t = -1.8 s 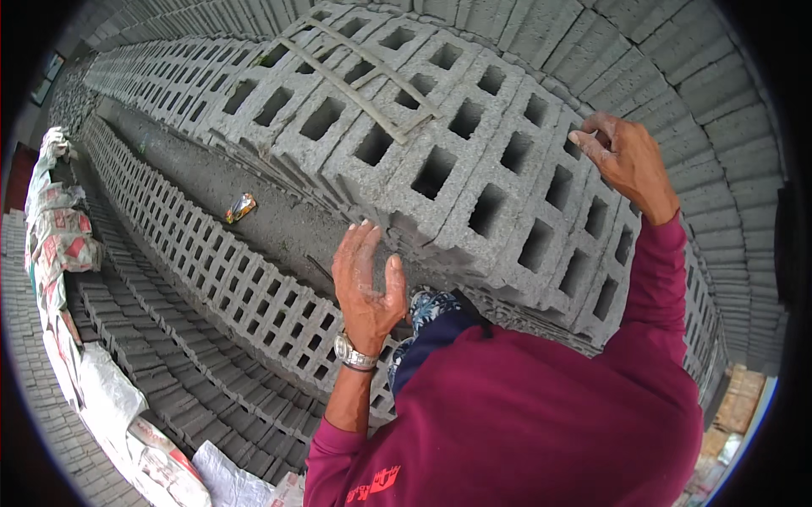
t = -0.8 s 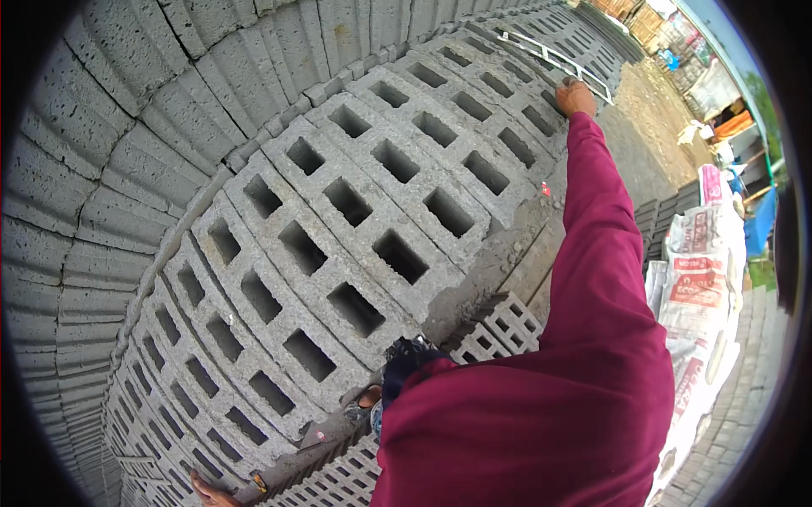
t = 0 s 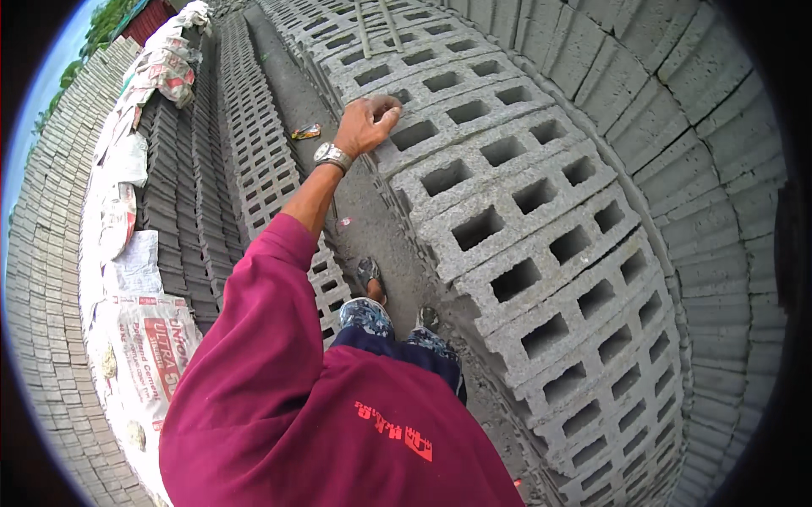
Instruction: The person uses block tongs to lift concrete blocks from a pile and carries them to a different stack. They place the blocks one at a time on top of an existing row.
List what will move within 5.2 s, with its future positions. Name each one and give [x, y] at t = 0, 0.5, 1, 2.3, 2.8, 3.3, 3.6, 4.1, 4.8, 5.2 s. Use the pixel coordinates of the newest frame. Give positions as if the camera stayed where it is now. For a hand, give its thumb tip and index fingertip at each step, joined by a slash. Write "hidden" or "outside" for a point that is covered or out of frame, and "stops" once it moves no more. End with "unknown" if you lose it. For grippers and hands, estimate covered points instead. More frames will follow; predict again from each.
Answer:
white metal ladder-shaped frame: [644, 487] [664, 328] outside [270, 122] [301, 137] [321, 154] [316, 149] stops
gray three-hole concrete block: hidden hidden hidden hidden [276, 206] [279, 210] [281, 203] [281, 197] [277, 189] [276, 172]
left hand: [392, 115]/[393, 111] [396, 130]/[396, 120] [374, 127]/[376, 114] [279, 154]/[289, 157] [307, 193]/[301, 200] [312, 202]/[304, 210] [304, 201]/[294, 205] [304, 201]/[293, 204] [311, 198]/[304, 205] [309, 187]/[299, 195]
right hand: outside [717, 358]/[724, 374] outside [286, 132]/[284, 145] [310, 160]/[311, 168] [325, 175]/[326, 181] [321, 166]/[321, 174] stops

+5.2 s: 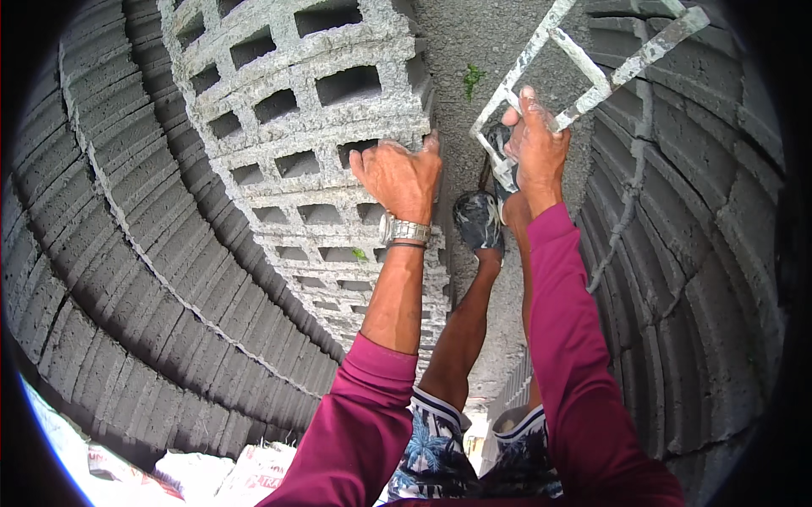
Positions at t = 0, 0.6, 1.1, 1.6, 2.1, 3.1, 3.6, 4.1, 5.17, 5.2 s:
white metal ladder-shaped frame: [581, 70] [616, 39] [522, 14] [527, 15] [584, 16] outside outside outside outside outside
gray three-hole concrete block: [297, 165] [317, 174] [321, 169] [321, 171] [313, 168] [334, 159] stops
gray three-hole concrete block: [275, 106] [275, 106] [275, 106] [275, 106] [275, 106] [317, 96] [292, 107] [288, 101] stops
gray three-hole concrete block: [252, 48] [252, 48] [252, 48] [252, 48] [252, 48] [252, 48] [252, 48] [256, 49] [299, 24] [306, 19]
left hand: [436, 140]/[395, 153] [416, 180]/[369, 195] [423, 178]/[380, 210] [423, 181]/[383, 212] [450, 164]/[408, 158] [400, 100]/[353, 128] [442, 89]/[398, 105] [400, 14]/[363, 37] [383, 9]/[335, 41] [391, 8]/[342, 39]
right hand: [528, 92]/[511, 120] [548, 36]/[520, 69] [493, 53]/[485, 81] [498, 57]/[489, 88] [547, 68]/[535, 98] outside/[475, 20] outside/[512, 24] outside/[511, 7] outside outside

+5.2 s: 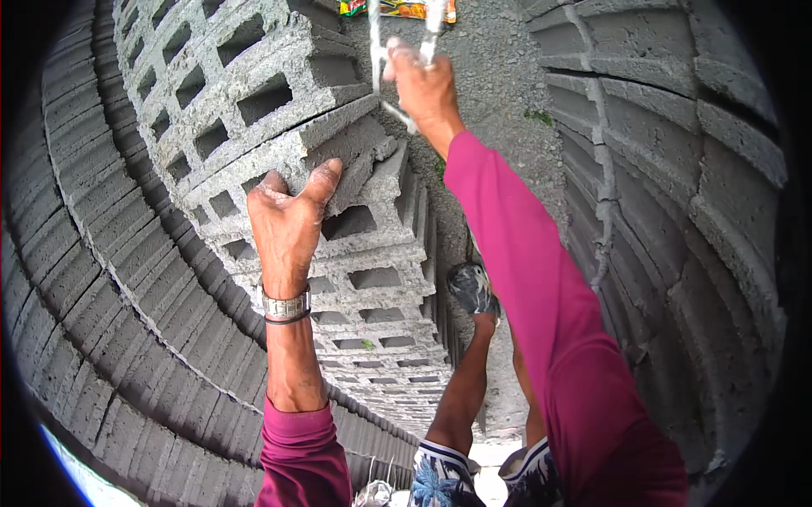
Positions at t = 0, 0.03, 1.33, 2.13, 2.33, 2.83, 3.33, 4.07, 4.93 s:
white metal ladder-shaped frame: [403, 32] [396, 28] [428, 30] [281, 116] [254, 124] stops
gray three-hole concrete block: [330, 318] [330, 318] [330, 318] [330, 318] [330, 318] [355, 294] [336, 343] outside hidden
gray three-hole concrete block: [260, 180] [264, 175] [264, 181] [246, 190] stops
left hand: [323, 172]/[293, 214] [330, 170]/[298, 212] [348, 157]/[318, 200] [339, 359]/[335, 345] [285, 339]/[274, 330] [293, 303]/[288, 305] [281, 373]/[275, 376] outside unknown
right hand: [392, 43]/[386, 70] [395, 54]/[391, 79] [423, 44]/[425, 71] [318, 177]/[322, 129] [370, 304]/[379, 281] [356, 300]/[391, 295] [378, 344]/[409, 343] outside unknown

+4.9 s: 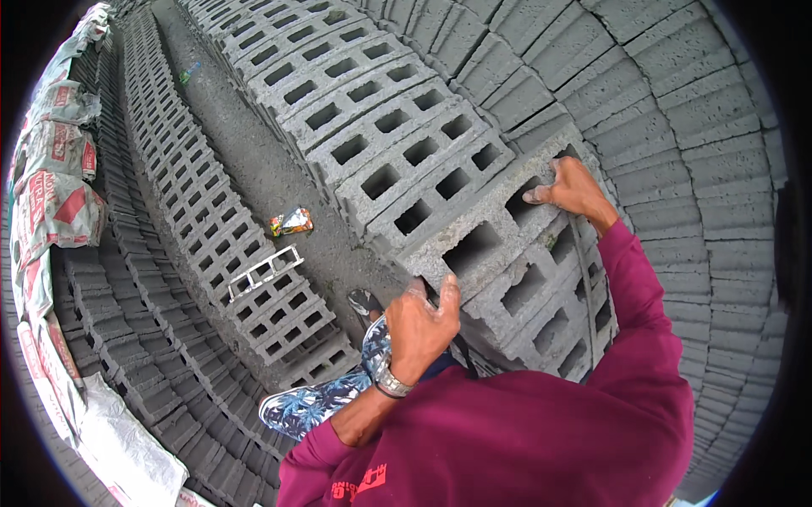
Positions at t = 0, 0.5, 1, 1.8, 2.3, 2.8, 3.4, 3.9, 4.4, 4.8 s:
gray three-hole concrete block: [293, 335] [293, 335] [293, 335] [301, 335] [310, 350] [295, 292] [458, 176] [457, 167] [457, 175] [442, 169]
left hand: [454, 279]/[428, 309] [456, 293]/[426, 270] [274, 351]/[274, 350] [275, 354]/[272, 362] [286, 387]/[285, 397] [262, 379]/[271, 399] [411, 207]/[378, 253] [424, 205]/[390, 244] [378, 206]/[385, 232] [333, 188]/[345, 179]
right hand: [534, 194]/[554, 181] [545, 194]/[564, 175] [439, 180]/[452, 157] [307, 329]/[319, 325] [324, 342]/[339, 333] [316, 281]/[340, 257] [494, 149]/[525, 146] [496, 146]/[523, 141] [500, 143]/[521, 130] [498, 135]/[520, 114]

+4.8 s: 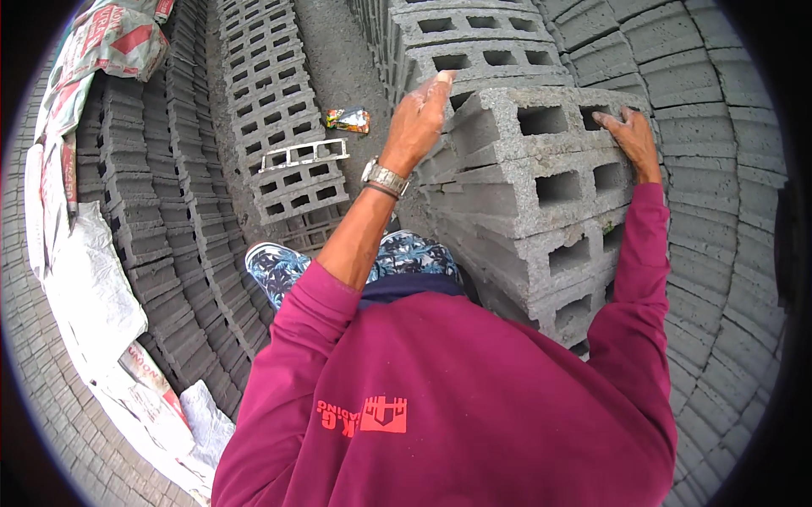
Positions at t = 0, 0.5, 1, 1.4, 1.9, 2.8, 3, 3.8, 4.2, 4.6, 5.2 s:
gray three-hole concrete block: [546, 119] [553, 124] [559, 124] [555, 118] [563, 136] stops
gray three-hole concrete block: [301, 202] [301, 202] [301, 202] [301, 202] [301, 202] [301, 202] [313, 205] [281, 196] [320, 81] [517, 51] [544, 69]
left hand: [451, 78]/[457, 81] [478, 83]/[473, 116] [468, 81]/[475, 90] [311, 84]/[313, 79] [185, 302]/[193, 296] [278, 217]/[267, 220] [286, 214]/[277, 221] [241, 234]/[236, 244] [237, 155]/[236, 185] [451, 73]/[404, 111] [454, 70]/[454, 100]
right hand: [604, 118]/[627, 114] [605, 112]/[626, 115] [598, 115]/[617, 120] [608, 113]/[626, 113] [620, 119]/[628, 113] [316, 204]/[333, 201] [320, 203]/[338, 204] [303, 199]/[323, 197] [344, 82]/[379, 72] [573, 65]/[607, 70] [597, 83]/[621, 86]

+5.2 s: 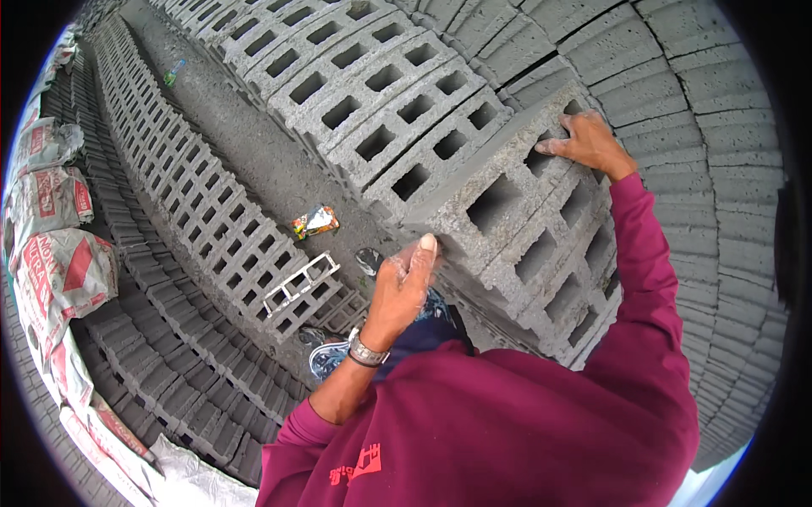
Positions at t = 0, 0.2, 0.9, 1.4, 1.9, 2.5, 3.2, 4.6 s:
white metal ladder-shaped frame: [301, 284] [301, 284] [310, 276] [267, 265] stops
gray three-hole concrete block: [302, 308] [302, 308] [302, 308] [302, 308] [311, 311] [309, 338] [306, 245] [457, 134]
left hand: [428, 244]/[435, 257] [333, 301]/[332, 295] [270, 322]/[271, 324] [257, 328]/[252, 335] [290, 330]/[289, 340] [296, 372]/[297, 381] [278, 339]/[286, 370] [241, 311]/[256, 314]
right hand: [550, 149]/[570, 131] [531, 147]/[549, 125] [339, 252]/[352, 246] [308, 273]/[321, 265] [312, 306]/[329, 295] [325, 328]/[336, 317] [341, 215]/[372, 193] [448, 83]/[469, 61]

